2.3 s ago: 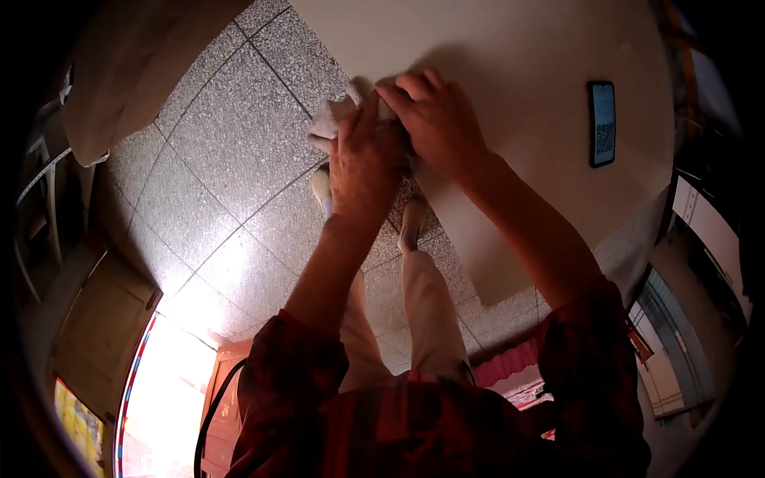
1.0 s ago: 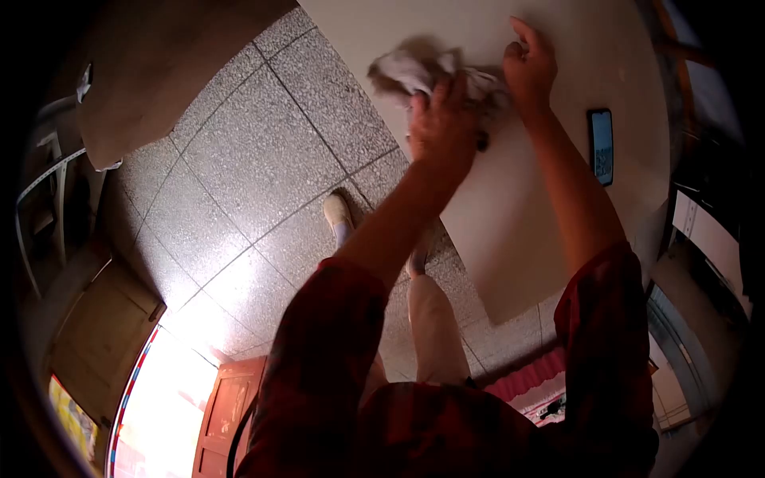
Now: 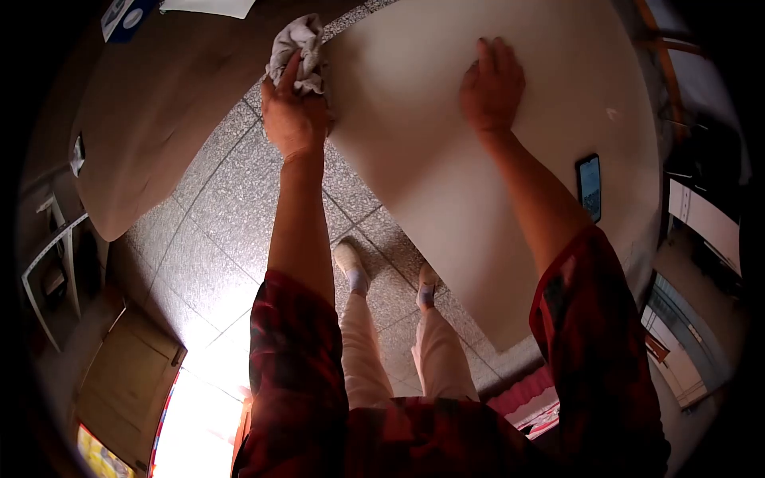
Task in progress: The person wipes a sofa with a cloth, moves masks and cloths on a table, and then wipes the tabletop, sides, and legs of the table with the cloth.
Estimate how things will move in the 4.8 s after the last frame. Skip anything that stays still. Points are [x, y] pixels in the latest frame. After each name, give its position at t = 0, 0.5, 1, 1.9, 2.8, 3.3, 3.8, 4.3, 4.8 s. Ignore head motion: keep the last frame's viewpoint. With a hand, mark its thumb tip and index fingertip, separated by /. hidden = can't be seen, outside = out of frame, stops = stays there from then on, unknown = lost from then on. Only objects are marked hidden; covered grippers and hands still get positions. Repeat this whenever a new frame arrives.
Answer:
light grey cleaning cloth: [299, 54] [346, 29] [413, 169] [286, 72] [297, 51] [274, 138] [327, 84] [349, 112] [359, 125]
left hand: [311, 81]/[300, 57] [364, 69]/[378, 26] [418, 209]/[423, 199] [311, 79]/[280, 71] [298, 50]/[285, 57] [277, 139]/[271, 129] [342, 110]/[326, 83] [349, 103]/[352, 106] [354, 122]/[360, 121]
right hand: [476, 64]/[483, 43] [478, 66]/[484, 42] [475, 66]/[477, 41] [476, 65]/[480, 38] [479, 65]/[485, 36] [439, 20]/outside [418, 10]/outside stops

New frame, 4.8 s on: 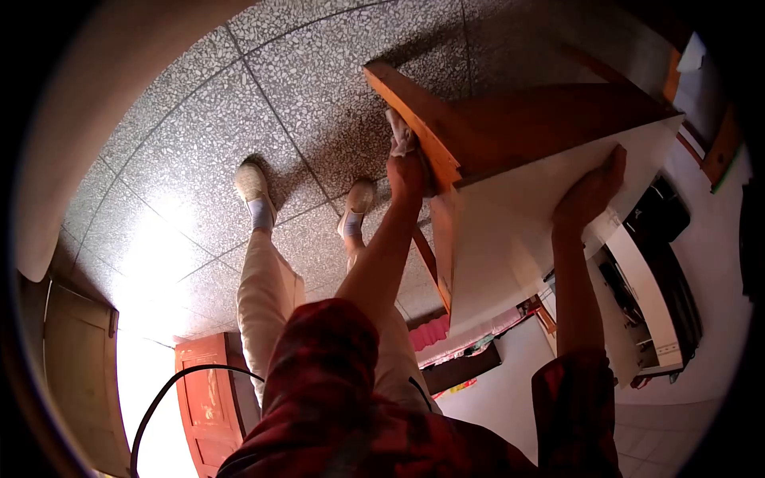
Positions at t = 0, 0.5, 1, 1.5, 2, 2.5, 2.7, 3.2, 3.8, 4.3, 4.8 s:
light grey cleaning cloth: [402, 137] [404, 233] [422, 91] [594, 90] outside hidden hidden [607, 61] [623, 83] [629, 88] [597, 78]
left hand: [401, 136]/[401, 126] [406, 203]/[413, 194] [465, 109]/[454, 98] [592, 106]/[586, 88] outside unknown
right hand: [603, 168]/[618, 149] [603, 172]/[622, 149] [603, 174]/[629, 153] [603, 175]/[626, 153] [618, 176]/[631, 155] [612, 180]/[633, 159] [607, 184]/[632, 165] [609, 193]/[633, 174] [634, 194]/[649, 172] [662, 159]/[665, 158] [666, 159]/[666, 158]

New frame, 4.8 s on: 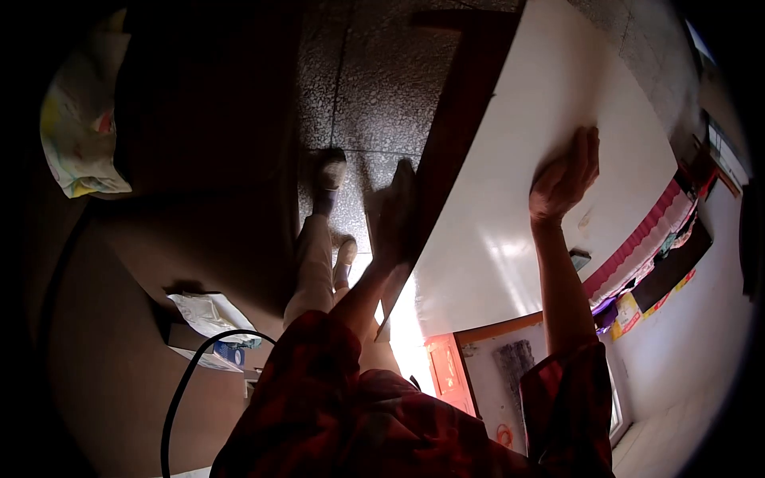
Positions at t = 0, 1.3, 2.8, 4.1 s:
light grey cleaning cloth: [394, 201] hidden [538, 20] outside
left hand: [419, 199]/[417, 182] [445, 76]/[437, 80] [544, 28]/[542, 30] outside
right hand: [567, 158]/[584, 132] [572, 164]/[588, 138] [579, 162]/[584, 140] [629, 187]/[640, 165]

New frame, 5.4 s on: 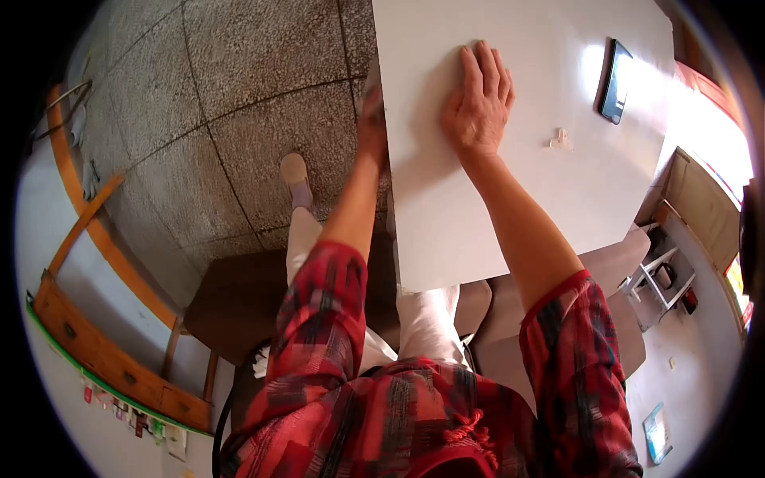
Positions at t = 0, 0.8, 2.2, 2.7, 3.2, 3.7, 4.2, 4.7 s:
light grey cleaning cloth: [373, 96] [395, 176] [334, 26] outside outside outside outside outside
left hand: [388, 105]/[385, 90] [407, 185]/[403, 168] outside/[368, 1] outside outside outside outside outside
right hand: [464, 87]/[463, 53] [470, 77]/[463, 41] [489, 67]/[484, 32] unknown

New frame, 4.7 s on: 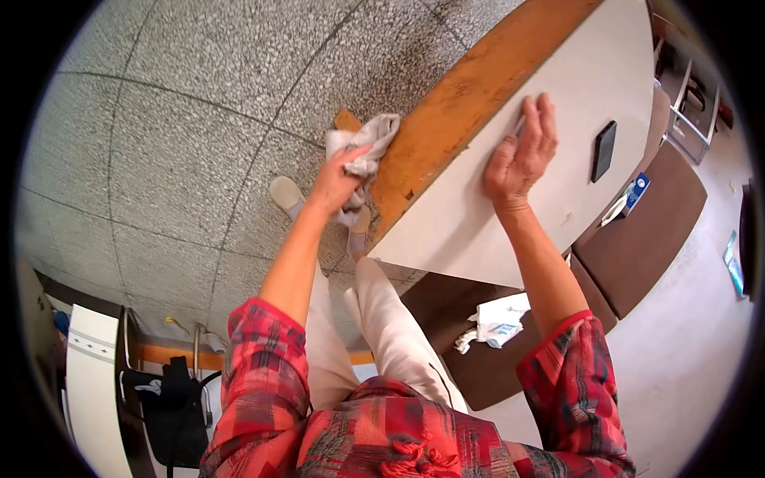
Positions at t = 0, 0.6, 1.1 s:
light grey cleaning cloth: [365, 149] [494, 63] [350, 167]
left hand: [364, 175]/[367, 147] [498, 75]/[505, 52] [346, 172]/[348, 152]
right hand: [511, 139]/[528, 102] [515, 144]/[539, 103] [521, 149]/[549, 110]

